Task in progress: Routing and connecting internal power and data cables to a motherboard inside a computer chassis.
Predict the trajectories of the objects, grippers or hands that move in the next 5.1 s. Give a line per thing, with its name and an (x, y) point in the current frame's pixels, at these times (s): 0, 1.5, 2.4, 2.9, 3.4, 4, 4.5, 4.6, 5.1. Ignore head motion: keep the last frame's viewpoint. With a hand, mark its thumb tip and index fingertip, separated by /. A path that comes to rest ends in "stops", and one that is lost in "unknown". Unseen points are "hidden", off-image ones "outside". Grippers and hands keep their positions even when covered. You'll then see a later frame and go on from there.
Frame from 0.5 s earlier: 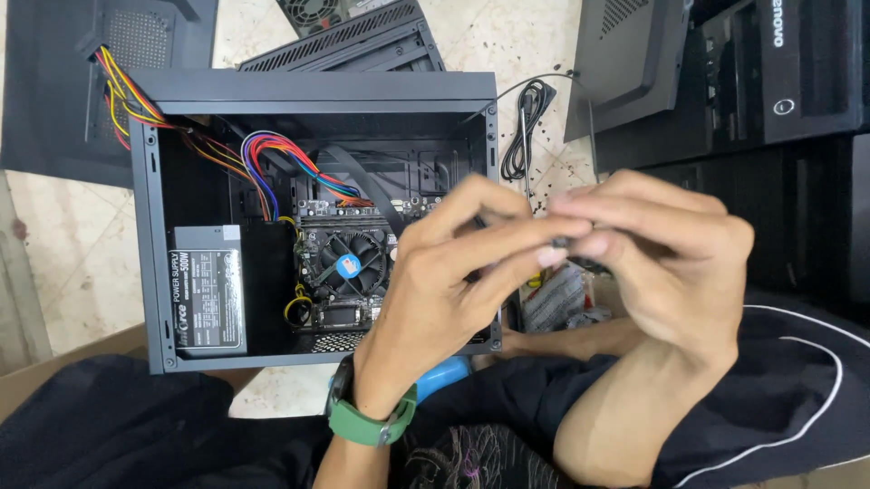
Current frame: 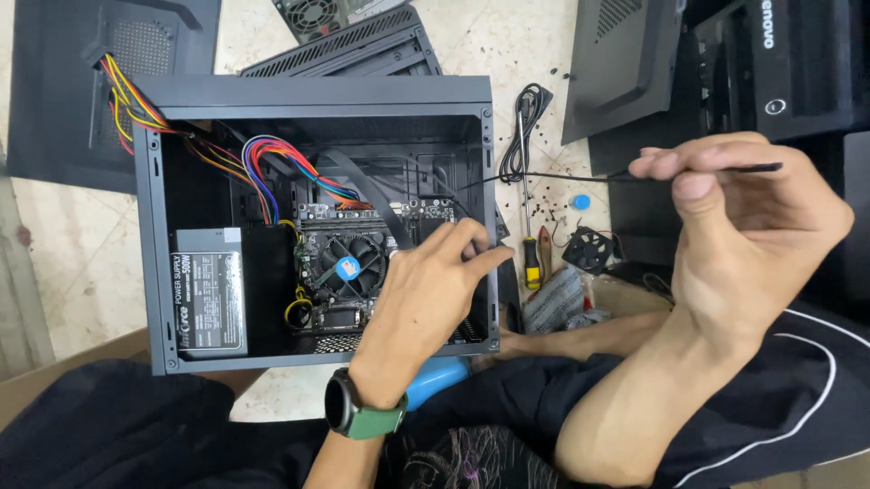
thin black cable with small connectors: (578, 178) (607, 145) (601, 143) (603, 139) (611, 147) (586, 160) (574, 164) (572, 169) (512, 160)
long thin black case cable: hidden (498, 130) (493, 110) (495, 108) (365, 84) (207, 41) (229, 64) (226, 64) (224, 29)
left hand: (476, 272)/(504, 254) (469, 143)/(466, 133) (457, 124)/(454, 105) (459, 117)/(460, 107) (348, 27)/(339, 21) outside (186, 25)/(210, 17) (175, 15)/(204, 25) (460, 231)/(459, 200)
right hand: (677, 174)/(697, 163) (748, 127)/(766, 112) (748, 124)/(763, 108) (747, 124)/(762, 108) (752, 119)/(766, 106) (725, 116)/(737, 101) (702, 113)/(713, 95) (696, 116)/(708, 95) (531, 232)/(534, 195)

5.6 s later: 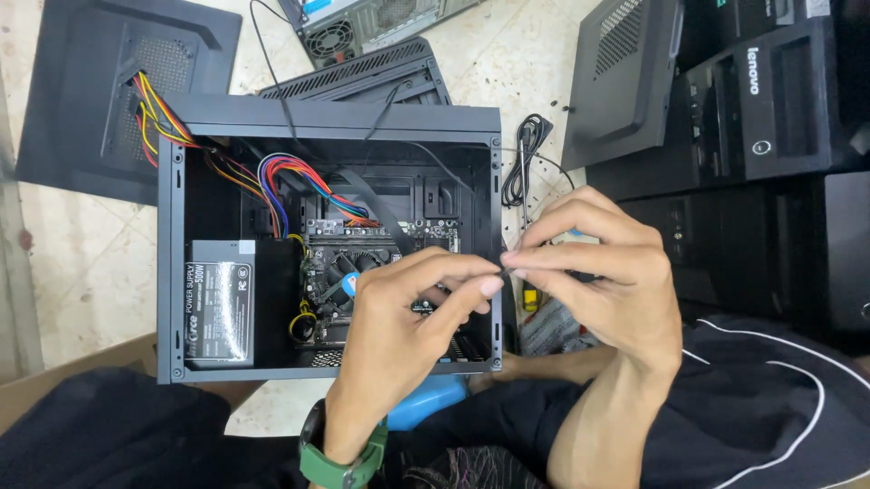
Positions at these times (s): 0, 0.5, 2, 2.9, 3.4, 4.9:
thin black cable with small connectors: (555, 164) (557, 162) (550, 152) (535, 151) (516, 169) (577, 199)
left hand: (491, 291)/(495, 275) (491, 285)/(499, 273) (419, 271)/(421, 265) (414, 243)/(423, 206) (445, 267)/(439, 265) (439, 269)/(435, 268)
right hand: (514, 283)/(508, 259) (521, 285)/(519, 266) (558, 249)/(566, 231) (501, 255)/(502, 238) (484, 257)/(475, 239) (491, 289)/(484, 272)

